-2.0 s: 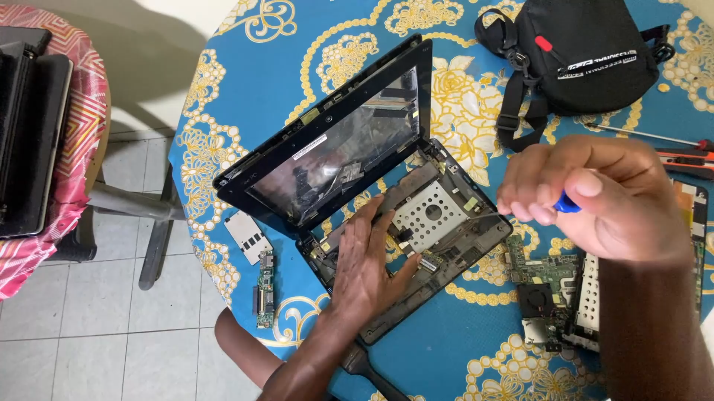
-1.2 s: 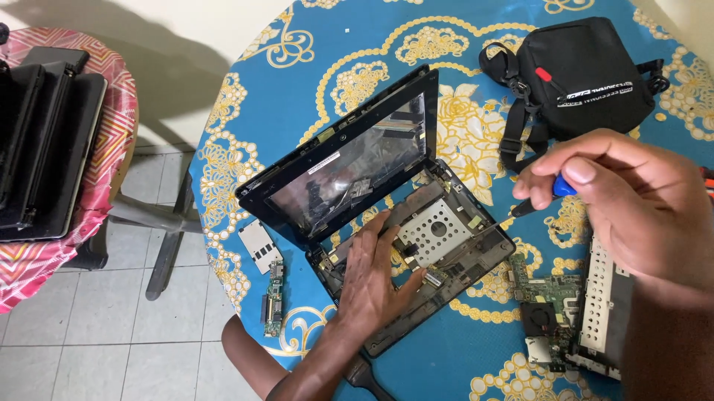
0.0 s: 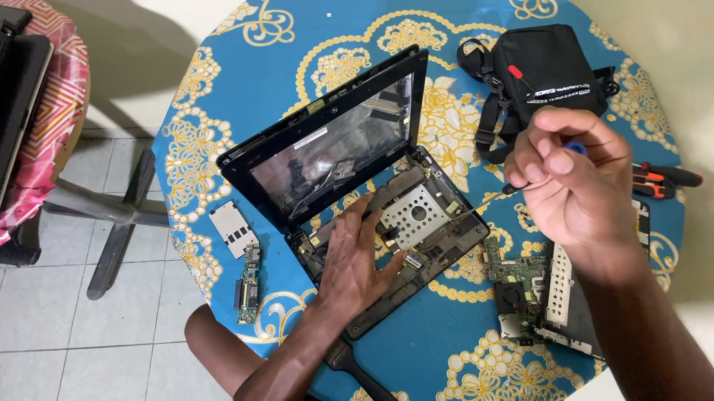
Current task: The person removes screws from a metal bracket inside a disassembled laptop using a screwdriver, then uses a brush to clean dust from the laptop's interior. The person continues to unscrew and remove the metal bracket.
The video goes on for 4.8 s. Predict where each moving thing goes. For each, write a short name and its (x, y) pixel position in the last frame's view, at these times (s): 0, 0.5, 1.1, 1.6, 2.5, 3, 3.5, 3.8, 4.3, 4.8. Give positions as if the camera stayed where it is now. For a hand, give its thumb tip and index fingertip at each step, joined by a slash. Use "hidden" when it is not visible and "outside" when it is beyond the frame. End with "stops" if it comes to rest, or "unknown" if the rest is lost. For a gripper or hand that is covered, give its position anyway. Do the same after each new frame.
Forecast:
screwdriver with blue and black handle: (515, 186) (529, 178) (563, 166) (527, 210) (579, 182) (595, 171) (503, 221) (470, 225) (464, 227) (464, 223)
right hand: (549, 159)/(542, 123) (541, 157)/(502, 190) (570, 142)/(541, 177) (536, 197)/(501, 225) (637, 128)/(559, 175) (599, 115)/(583, 198) (456, 248)/(456, 207) (475, 230)/(461, 221) (453, 236)/(460, 226) (461, 230)/(463, 224)

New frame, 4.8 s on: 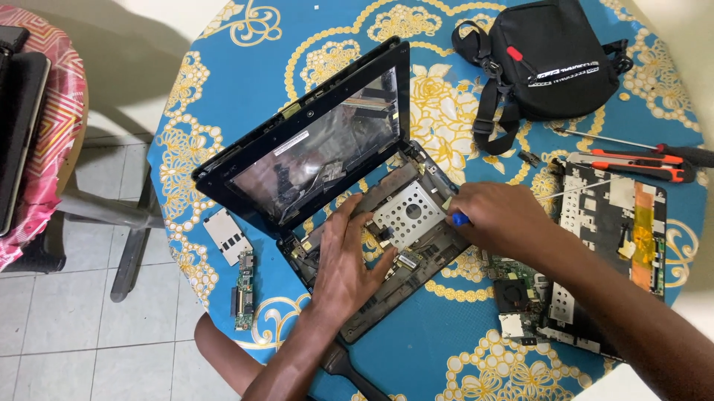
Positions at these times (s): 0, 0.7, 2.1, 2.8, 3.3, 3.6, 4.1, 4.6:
screwdriver with blue and black handle: (461, 218) (458, 216) (464, 222) (459, 200) (456, 208) (456, 223) (453, 240) (452, 240)
left hand: (392, 248)/(373, 217) (393, 249)/(375, 217) (401, 252)/(374, 214) (398, 261)/(370, 205) (393, 252)/(373, 199) (382, 246)/(373, 223) stops
right hand: (457, 225)/(460, 219) (452, 227)/(458, 221) (461, 233)/(472, 228) (451, 210)/(460, 202) (454, 215)/(469, 216) (446, 223)/(454, 224) (444, 223)/(454, 233) (438, 225)/(451, 233)

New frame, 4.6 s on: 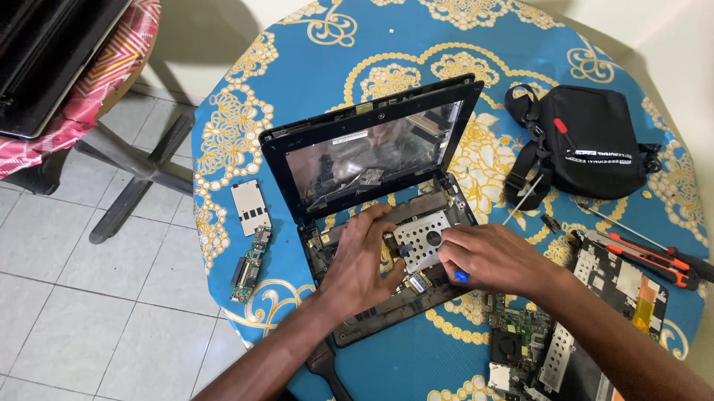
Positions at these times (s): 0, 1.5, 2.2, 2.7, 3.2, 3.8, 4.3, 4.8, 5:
screwdriver with blue and black handle: (462, 275) (459, 278) (527, 258) (533, 196) (539, 191) (533, 189) (518, 172) (492, 179) (506, 151)
left hand: (398, 262)/(395, 234) (412, 273)/(400, 225) stops
right hand: (453, 256)/(463, 268) (446, 255)/(456, 266) (487, 229)/(475, 218) (586, 165)/(508, 180) (609, 162)/(518, 175) (600, 157)/(513, 169) (556, 141)/(530, 159) (536, 144)/(464, 183) (531, 131)/(495, 160)

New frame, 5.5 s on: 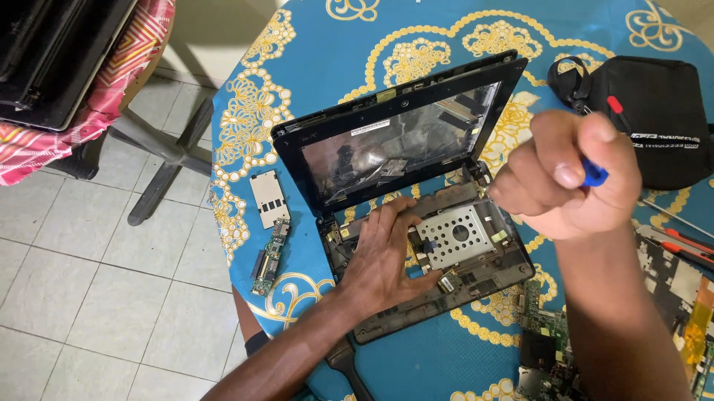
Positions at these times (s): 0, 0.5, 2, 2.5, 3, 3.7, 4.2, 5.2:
screwdriver with blue and black handle: (589, 174) (519, 202) (613, 203) outside (701, 206) (448, 245) (444, 243) (592, 259)
left hand: (441, 273)/(419, 219) (441, 272)/(418, 220) (438, 273)/(417, 223) (439, 275)/(419, 218) (434, 259)/(431, 240) (425, 252)/(424, 249) (426, 255)/(419, 253) (436, 261)/(427, 239)
right hand: (591, 125)/(570, 182) (607, 160)/(560, 226) (706, 133)/(581, 232) outside/(664, 226) outside/(663, 224) (443, 242)/(463, 257) (430, 243)/(458, 259) (571, 263)/(570, 262)

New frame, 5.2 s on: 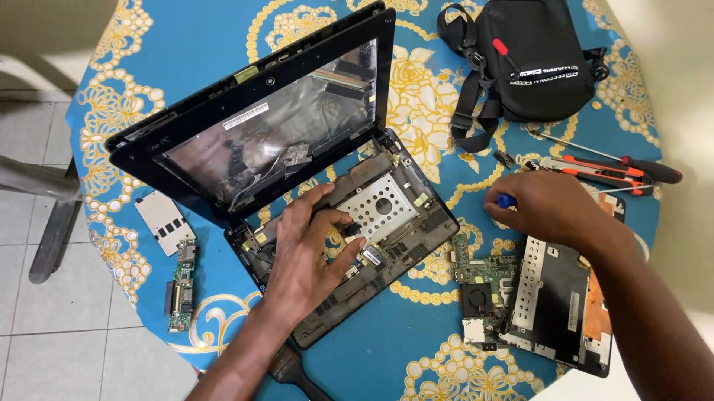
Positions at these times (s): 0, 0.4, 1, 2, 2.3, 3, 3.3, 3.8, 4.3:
screwdriver with blue and black handle: (507, 200) (509, 201) (663, 230) (609, 199) (594, 195) (533, 159) (603, 148) (584, 155) (597, 152)
left hand: (361, 242)/(347, 223) (361, 242)/(349, 223) (364, 246)/(344, 206) stops
right hand: (490, 209)/(489, 207) (492, 206)/(490, 207) outside/(598, 245) (706, 152)/(578, 213) (690, 153)/(577, 183) (553, 191)/(510, 206) (713, 111)/(567, 177) (685, 108)/(553, 177) (689, 109)/(563, 176)

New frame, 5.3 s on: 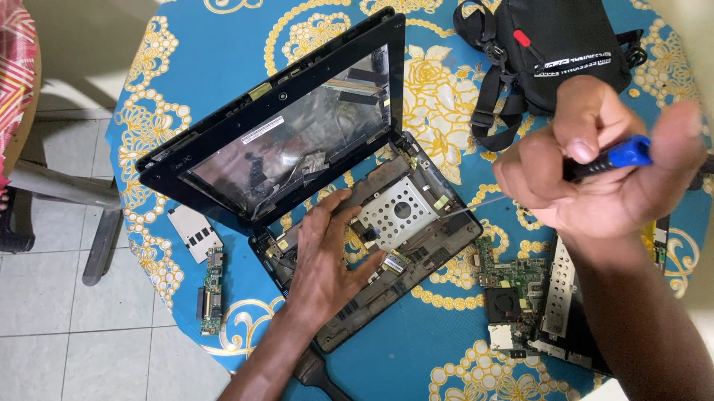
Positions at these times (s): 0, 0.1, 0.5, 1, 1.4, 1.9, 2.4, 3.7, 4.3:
screwdriver with blue and black handle: (585, 168) (548, 170) (558, 250) (591, 246) (614, 187) outside (650, 214) (503, 190) (523, 197)
left hand: (386, 254)/(362, 210) (387, 255)/(363, 209) (386, 255)/(362, 210) (385, 254)/(361, 210) (386, 255)/(362, 212) (385, 251)/(371, 214) (374, 244)/(374, 239) (377, 247)/(364, 245) (378, 250)/(365, 243)
right hand: (690, 119)/(578, 156) (591, 131)/(552, 170) (550, 220)/(487, 256) (564, 200)/(586, 270) outside/(592, 220) outside/(679, 225) outside/(596, 230) (507, 196)/(531, 206) (526, 211)/(548, 220)

